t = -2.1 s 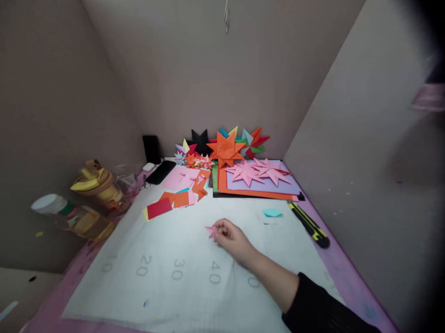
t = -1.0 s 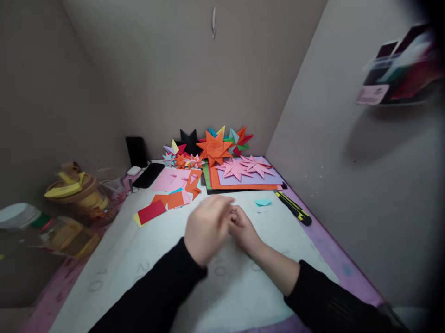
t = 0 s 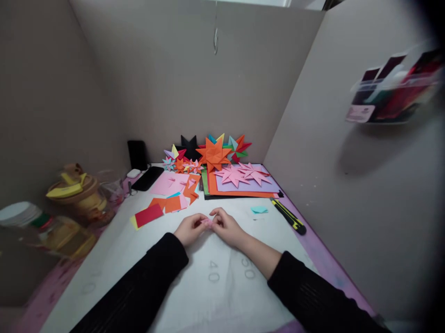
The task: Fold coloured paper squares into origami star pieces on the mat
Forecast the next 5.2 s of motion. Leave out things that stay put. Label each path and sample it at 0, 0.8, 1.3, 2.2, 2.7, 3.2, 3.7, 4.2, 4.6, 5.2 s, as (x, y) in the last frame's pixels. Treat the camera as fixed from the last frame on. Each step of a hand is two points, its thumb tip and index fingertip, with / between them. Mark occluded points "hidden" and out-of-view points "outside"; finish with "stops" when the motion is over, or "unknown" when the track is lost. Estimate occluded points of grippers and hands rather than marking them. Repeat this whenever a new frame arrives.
small folded pink origami piece: (208, 223) (211, 223) (211, 226) (213, 230) (216, 222) (215, 225) (209, 223) (213, 228) (208, 227) (206, 226)
left hand: (211, 223)/(211, 224) (208, 218)/(207, 217) (210, 225)/(210, 229) (208, 229)/(208, 235) (203, 230)/(207, 221) (198, 230)/(208, 222) (200, 222)/(206, 223) (210, 226)/(208, 231) (202, 224)/(203, 232) (200, 223)/(201, 230)
right hand: (211, 223)/(211, 216) (216, 224)/(213, 215) (213, 228)/(210, 219) (220, 229)/(216, 220) (224, 223)/(221, 215) (224, 223)/(216, 214) (217, 223)/(213, 216) (219, 226)/(217, 218) (214, 230)/(209, 223) (215, 227)/(208, 219)

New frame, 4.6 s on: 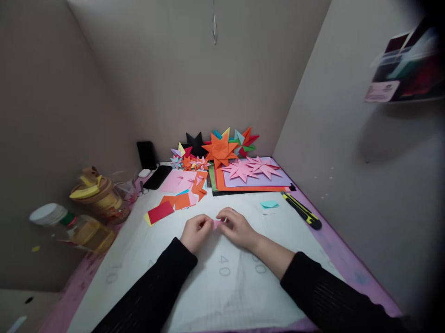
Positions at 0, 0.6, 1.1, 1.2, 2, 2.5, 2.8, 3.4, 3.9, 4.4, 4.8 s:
left hand: (211, 220)/(212, 228) (208, 219)/(209, 226) (210, 223)/(210, 230) (212, 223)/(212, 231) (217, 232)/(217, 228) (214, 227)/(211, 231) (212, 227)/(207, 225) (217, 231)/(216, 226) (215, 231)/(216, 225) (209, 224)/(208, 222) (212, 226)/(210, 225)
right hand: (223, 226)/(217, 219) (223, 223)/(216, 215) (232, 215)/(223, 208) (232, 215)/(224, 209) (221, 225)/(222, 231) (219, 230)/(219, 230) (219, 230)/(221, 230) (220, 230)/(218, 222) (222, 227)/(221, 228) (224, 222)/(223, 222) (222, 228)/(223, 224)

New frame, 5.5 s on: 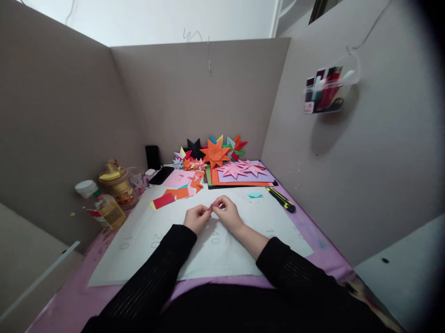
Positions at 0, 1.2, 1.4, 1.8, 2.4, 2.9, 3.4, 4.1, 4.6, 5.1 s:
left hand: (212, 209)/(211, 215) (206, 208)/(208, 208) (209, 211)/(208, 202) (208, 208)/(209, 207) (211, 211)/(212, 209) (209, 209)/(210, 207) (210, 210)/(211, 208) stops

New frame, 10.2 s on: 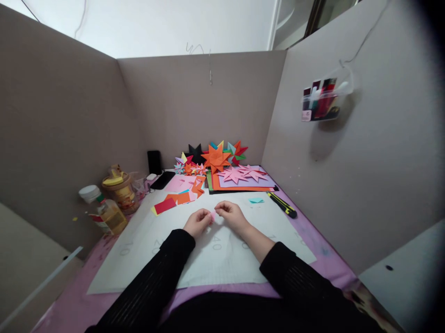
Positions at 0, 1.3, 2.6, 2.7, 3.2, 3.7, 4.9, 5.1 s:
left hand: (214, 215)/(212, 219) (213, 215)/(212, 220) (209, 215)/(207, 211) (208, 215)/(208, 211) (210, 213)/(209, 217) unknown
right hand: (217, 210)/(216, 209) (215, 214)/(214, 212) (213, 216)/(214, 220) (213, 216)/(214, 220) (213, 215)/(214, 218) (212, 220)/(211, 223) (212, 225)/(210, 229) (212, 225)/(210, 229)

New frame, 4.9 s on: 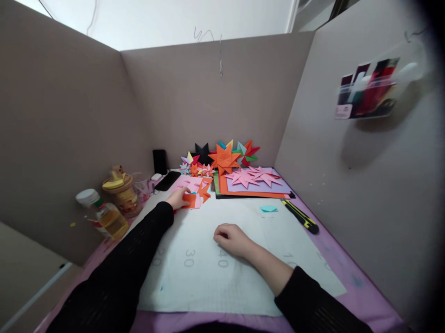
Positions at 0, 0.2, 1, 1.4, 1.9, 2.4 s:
orange paper square: (189, 201) (189, 201) (171, 210) stops
pink paper square: (198, 201) (198, 201) (198, 201) (198, 203) (214, 216) (225, 210)
left hand: (189, 203)/(190, 193) (187, 200)/(189, 192) (175, 203)/(173, 200) (197, 209)/(200, 198) (212, 214)/(209, 204) (208, 218)/(204, 212)
right hand: (218, 237)/(215, 242) (218, 237)/(215, 242) (218, 237)/(215, 242) (218, 237)/(215, 241) (224, 216)/(223, 216) (232, 210)/(233, 211)

